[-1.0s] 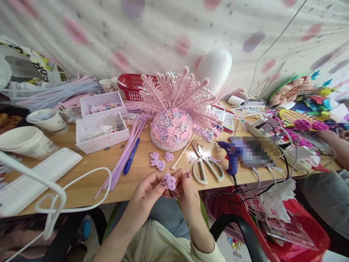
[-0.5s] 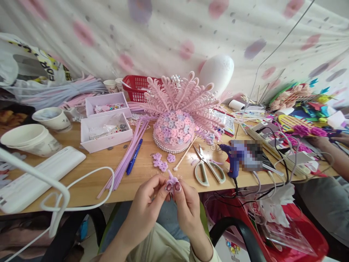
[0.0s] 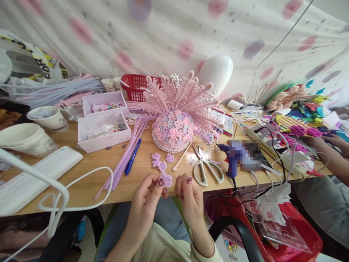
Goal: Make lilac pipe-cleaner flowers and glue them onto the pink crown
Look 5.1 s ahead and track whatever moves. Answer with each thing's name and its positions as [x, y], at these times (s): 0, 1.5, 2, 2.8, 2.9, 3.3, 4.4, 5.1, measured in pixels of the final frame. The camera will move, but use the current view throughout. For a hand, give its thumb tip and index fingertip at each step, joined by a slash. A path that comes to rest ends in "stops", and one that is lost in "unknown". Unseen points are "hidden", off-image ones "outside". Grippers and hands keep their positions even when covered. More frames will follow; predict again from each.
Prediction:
small lilac pipe-cleaner flower: [166, 180] [165, 205] [167, 201] [163, 188] [168, 190] [172, 203] [162, 190] [167, 193]
white-handled scissors: [205, 164] [205, 164] [205, 164] [223, 186] [208, 203] [187, 219] [174, 204] [178, 204]
left hand: [165, 181]/[166, 189] [168, 205]/[171, 209] [165, 201]/[171, 207] [162, 186]/[154, 187] [166, 188]/[158, 190] [166, 200]/[163, 202] [162, 186]/[155, 189] [166, 190]/[160, 190]
right hand: [188, 177]/[181, 196] [166, 203]/[170, 211] [187, 182]/[188, 191] [231, 198]/[217, 186] [225, 218]/[202, 189] outside/[171, 205] [160, 227]/[168, 196] [165, 232]/[168, 195]

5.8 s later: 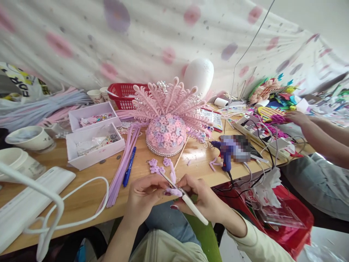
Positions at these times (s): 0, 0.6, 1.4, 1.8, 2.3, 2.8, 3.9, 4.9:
small lilac pipe-cleaner flower: [174, 191] [160, 186] [150, 181] [153, 180] [155, 180] [156, 182] [158, 181] [158, 176]
white-handled scissors: [185, 197] [209, 173] [205, 165] stops
short lilac pipe-cleaner offcut: hidden [170, 174] [172, 173] [190, 170] [166, 178] [192, 169] [193, 198] hidden
left hand: [172, 188]/[168, 192] [161, 182]/[157, 180] [154, 178]/[150, 177] [157, 178]/[151, 177] [158, 182]/[154, 180] [160, 184]/[156, 181] [162, 185]/[156, 180] [157, 181]/[156, 178]
right hand: [173, 211]/[178, 195] [207, 177]/[208, 167] [171, 174]/[169, 173] [189, 173]/[188, 176] [172, 176]/[169, 178] [196, 162]/[192, 164] [195, 187]/[189, 188] unknown

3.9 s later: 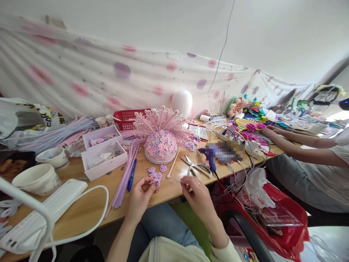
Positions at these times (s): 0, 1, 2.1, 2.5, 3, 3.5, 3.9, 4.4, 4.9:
blue pen: [132, 175] [132, 175] [132, 175] [132, 175] [138, 172] [156, 196] [152, 209] [158, 217] [156, 213]
lilac pipe cleaner: hidden hidden hidden [172, 191] [178, 182] [175, 182] [169, 198] [168, 206] [182, 190]
left hand: [159, 181]/[155, 181] [155, 180]/[154, 180] [133, 185]/[132, 189] [141, 188]/[142, 194] [131, 179]/[131, 182] [146, 198]/[158, 190] [155, 210]/[160, 208] [168, 235]/[166, 223] [160, 221]/[161, 214]

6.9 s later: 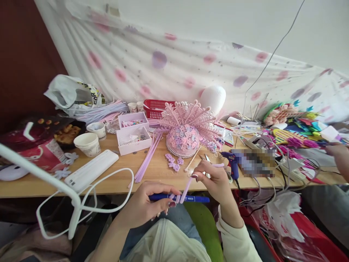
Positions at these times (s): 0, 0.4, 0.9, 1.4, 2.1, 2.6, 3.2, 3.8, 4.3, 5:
blue pen: [179, 198] [170, 178] [165, 173] [170, 190] [175, 190] [180, 185] [171, 184] [170, 194] [171, 196] [178, 181]
lilac pipe cleaner: [185, 192] [176, 185] [174, 171] [177, 189] [179, 190] [181, 187] [177, 186] [178, 194] [179, 195] [183, 184]
left hand: [175, 200]/[179, 195] [168, 180]/[175, 174] [164, 174]/[166, 169] [166, 191]/[169, 188] [172, 189]/[175, 187] [174, 188]/[173, 182] [177, 189]/[175, 189] [178, 198]/[171, 192] [181, 201]/[177, 194] [184, 190]/[177, 188]
right hand: [194, 172]/[193, 179] [183, 194]/[179, 200] [180, 184]/[181, 197] [193, 173]/[189, 181] [186, 188]/[178, 186] [188, 192]/[183, 187] [181, 186]/[170, 182] [187, 191]/[171, 181] [190, 193]/[171, 181] [178, 184]/[176, 184]

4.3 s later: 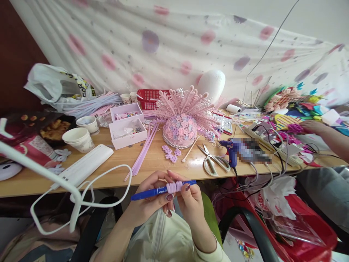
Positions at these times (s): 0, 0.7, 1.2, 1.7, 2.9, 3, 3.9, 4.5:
blue pen: [164, 190] [173, 173] [186, 163] [156, 149] [163, 148] stops
lilac pipe cleaner: [174, 187] [180, 176] [192, 167] [199, 158] [174, 182] [176, 178] [177, 177] [185, 174]
left hand: [176, 193]/[173, 186] [180, 181]/[174, 180] [179, 175]/[178, 174] [152, 164]/[151, 152] [177, 167]/[179, 175] [174, 161]/[175, 170] [179, 169]/[176, 175] [186, 172]/[182, 175]
right hand: [185, 185]/[167, 174] [174, 176]/[173, 175] [189, 166]/[186, 168] [198, 158]/[192, 161] [178, 176]/[178, 181] [181, 171]/[179, 177] [185, 179]/[181, 180] [189, 170]/[183, 174]

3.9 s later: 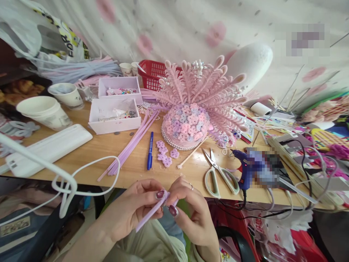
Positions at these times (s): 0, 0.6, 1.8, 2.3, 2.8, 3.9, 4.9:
lilac pipe cleaner: [160, 199] [172, 198] [171, 191] [166, 188] [172, 190] [175, 204] [178, 212]
left hand: [165, 191]/[161, 193] [174, 199]/[168, 199] [166, 181]/[165, 185] [166, 185]/[165, 183] [167, 192]/[170, 194] [170, 197]/[176, 201] unknown
right hand: [170, 206]/[165, 207] [180, 192]/[171, 195] [186, 200]/[178, 188] [170, 214]/[164, 212] [176, 193]/[167, 194] [175, 206]/[178, 213] [176, 221]/[170, 193]

